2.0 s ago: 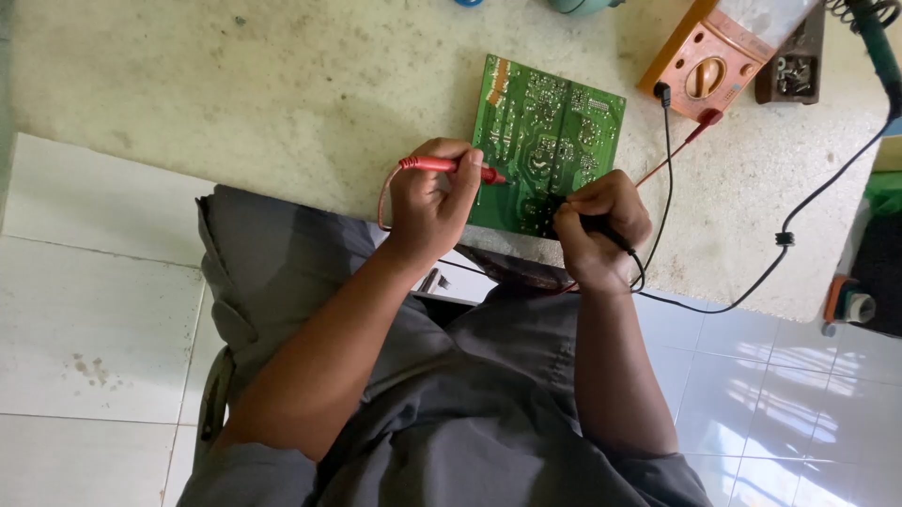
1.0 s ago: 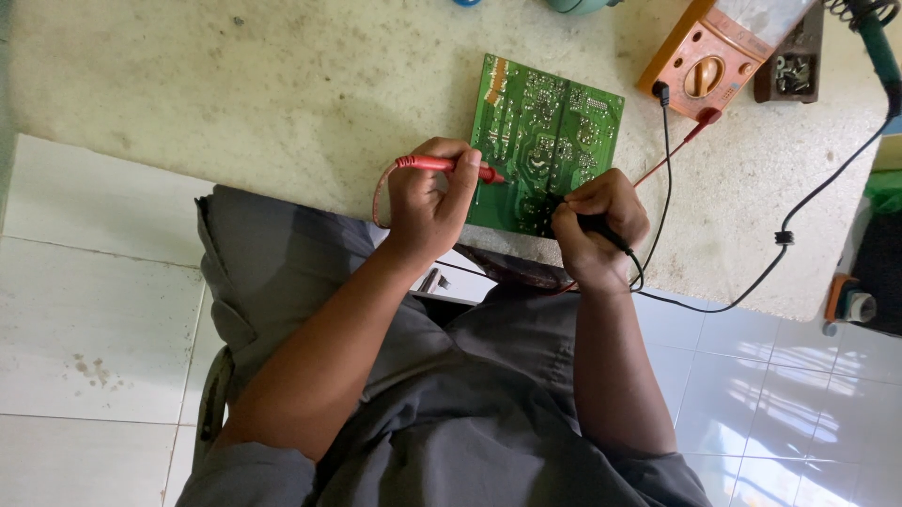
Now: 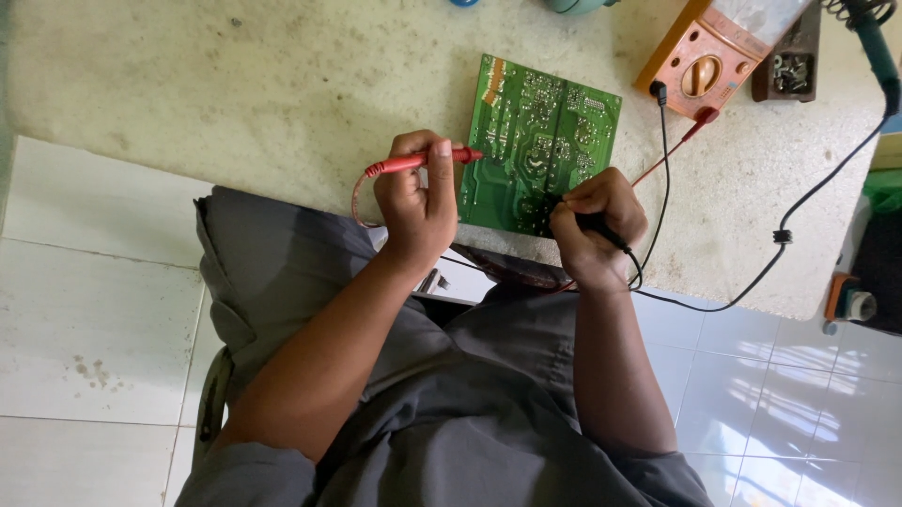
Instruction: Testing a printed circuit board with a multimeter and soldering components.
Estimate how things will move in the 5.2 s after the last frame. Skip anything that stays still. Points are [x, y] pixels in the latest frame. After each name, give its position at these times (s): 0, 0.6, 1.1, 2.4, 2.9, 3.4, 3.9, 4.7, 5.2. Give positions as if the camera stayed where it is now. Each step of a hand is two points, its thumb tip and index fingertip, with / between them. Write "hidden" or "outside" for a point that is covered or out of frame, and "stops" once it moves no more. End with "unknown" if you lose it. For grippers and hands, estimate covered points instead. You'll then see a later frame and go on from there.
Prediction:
black multimeter probe: [589, 220] [588, 220] [616, 163] [600, 178] [596, 180] stops
left hand: [440, 147]/[443, 148] [444, 147]/[448, 151] [447, 148]/[449, 150] [448, 145]/[450, 147] [449, 145]/[452, 148] [468, 148]/[457, 145] [448, 148]/[433, 147] [455, 149]/[441, 149] [455, 149]/[443, 149]
right hand: [564, 205]/[575, 212] [566, 206]/[574, 212] [594, 155]/[604, 159] [577, 167]/[592, 167] stops

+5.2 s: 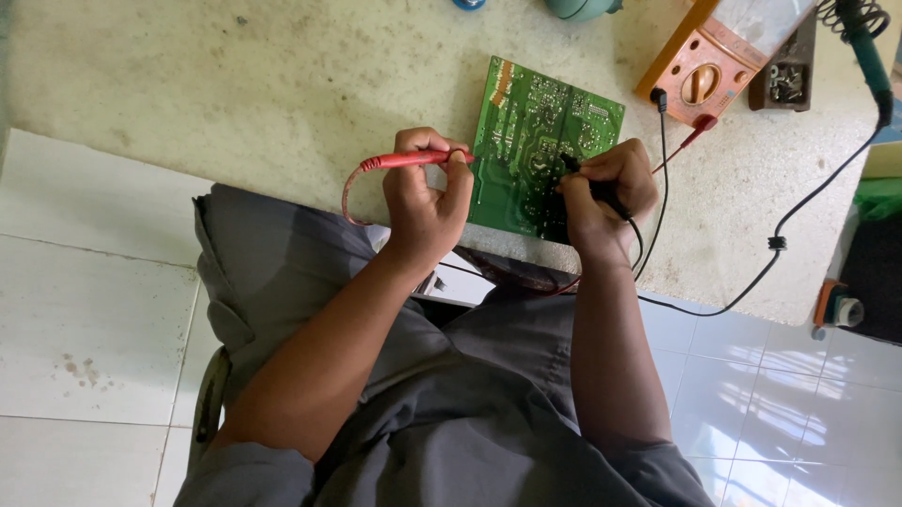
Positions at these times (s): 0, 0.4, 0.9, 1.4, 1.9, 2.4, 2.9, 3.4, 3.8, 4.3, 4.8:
black multimeter probe: [596, 187] [592, 184] [579, 182] [579, 183] [580, 182] [579, 184] [579, 185] [574, 187] stops
right hand: [578, 174]/[592, 178] [565, 172]/[579, 176] [555, 173]/[567, 173] [553, 171]/[565, 174] [553, 172]/[566, 175] [553, 171]/[566, 174] [555, 172]/[566, 174] [548, 180]/[561, 179] stops

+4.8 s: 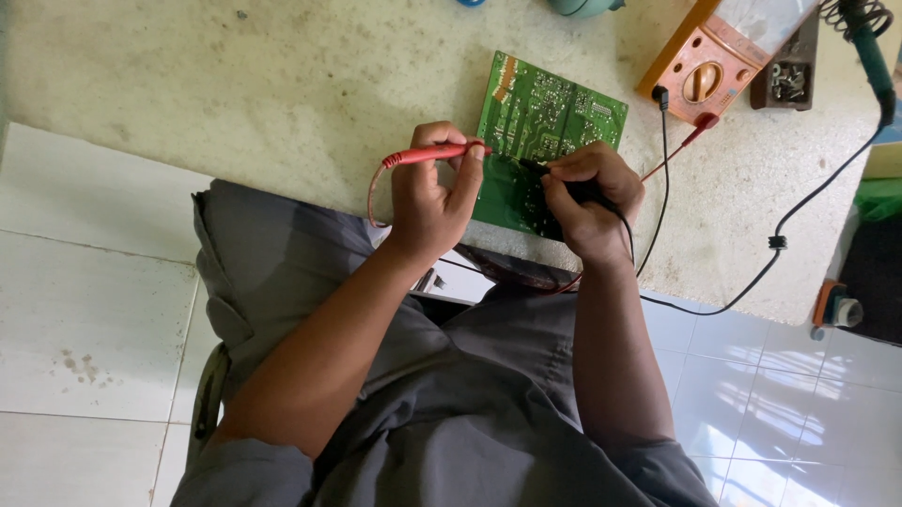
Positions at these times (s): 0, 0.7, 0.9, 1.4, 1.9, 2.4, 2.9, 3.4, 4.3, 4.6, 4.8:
red multimeter probe: [435, 152] [441, 152] [441, 152] [440, 152] [440, 152] [441, 152] [452, 141] [447, 140] [410, 72] [404, 97] [407, 89]
black multimeter probe: [571, 184] [571, 184] [572, 184] [589, 186] [584, 188] [583, 188] [585, 172] [669, 193] [674, 232] stops
left hand: [476, 150]/[465, 144] [482, 149]/[471, 144] [482, 150]/[471, 144] [482, 150]/[471, 146] [482, 149]/[471, 144] [480, 151]/[471, 145] [489, 138]/[479, 135] [478, 138]/[471, 135] [442, 65]/[432, 63] [426, 93]/[416, 94] [426, 91]/[413, 88]
right hand: [546, 177]/[556, 177] [548, 175]/[558, 177] [550, 175]/[559, 177] [564, 174]/[577, 177] [557, 175]/[570, 180] [558, 175]/[569, 178] [558, 163]/[566, 159] [642, 186]/[660, 195] [662, 225]/[665, 225] stops

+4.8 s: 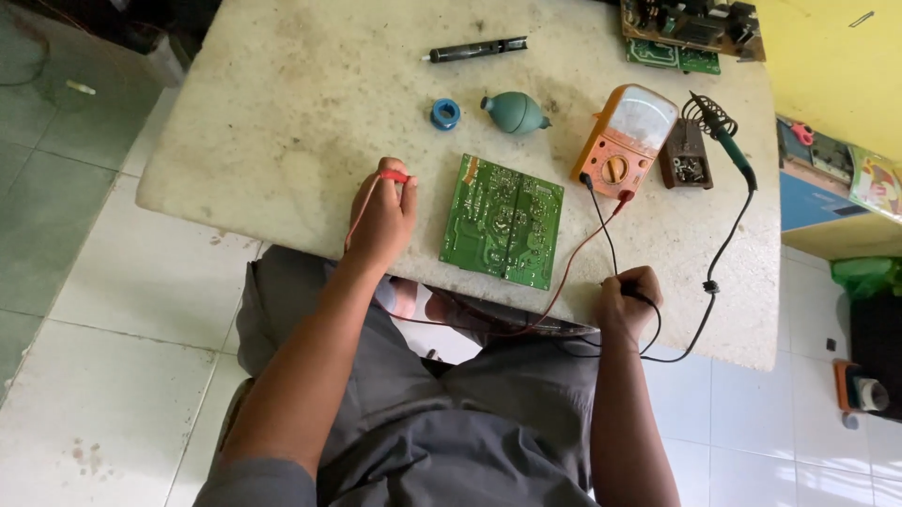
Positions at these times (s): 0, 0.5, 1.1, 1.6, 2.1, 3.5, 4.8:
red multimeter probe: [396, 176] [391, 190] stops
teal rubber air blower: [514, 113] [514, 113] [514, 113] [516, 98] [583, 236] [534, 111] [542, 117]
left hand: [411, 179]/[402, 178] [426, 221]/[398, 191] [466, 405]/[445, 406] [466, 405]/[443, 404] [470, 407]/[453, 402] [472, 406]/[454, 398] [474, 394]/[475, 367]
right hand: [615, 284]/[618, 283] [590, 304]/[647, 294] [566, 255]/[580, 247] [499, 112]/[516, 85] [644, 231]/[588, 221] [529, 111]/[547, 94] [530, 317]/[533, 300]

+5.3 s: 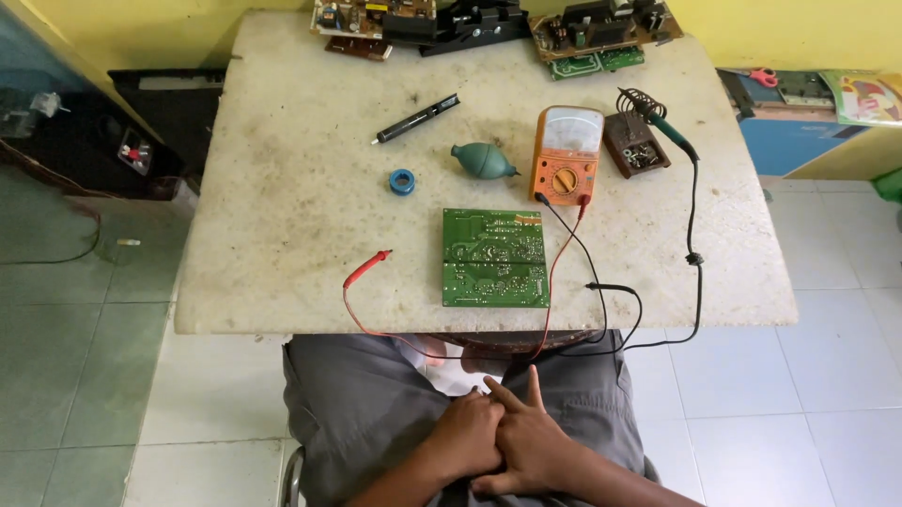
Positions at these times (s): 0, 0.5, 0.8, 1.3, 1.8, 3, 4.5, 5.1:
black multimeter probe: [610, 287] [610, 287] [610, 287] [610, 287] [634, 271] [650, 245] stops
blue solder wire spool: [402, 182] [402, 182] [402, 182] [402, 182] [402, 182] [402, 182] [511, 261] [509, 326]
left hand: [499, 441]/[497, 428] [535, 402]/[533, 395] [523, 414]/[530, 396] [529, 506]/[542, 448] unknown
right hand: [476, 491]/[503, 448] [512, 438]/[502, 412] [507, 420]/[508, 410] [591, 322]/[612, 306] [660, 278]/[644, 273] [629, 275]/[651, 257] [552, 318]/[547, 290] [517, 340]/[513, 331]

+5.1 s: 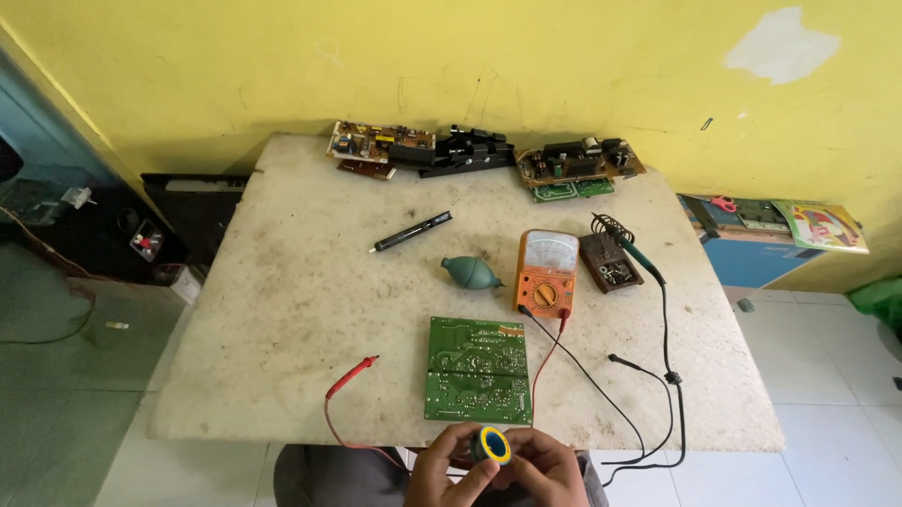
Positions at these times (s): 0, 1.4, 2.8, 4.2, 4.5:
blue solder wire spool: [490, 446] [480, 485] outside outside outside
left hand: [495, 459]/[489, 429] [482, 478]/[499, 467] outside/[494, 502] outside outside
right hand: [500, 460]/[496, 449] [543, 450]/[539, 458] [540, 492]/[536, 500] [559, 506]/[556, 506] outside/[554, 493]

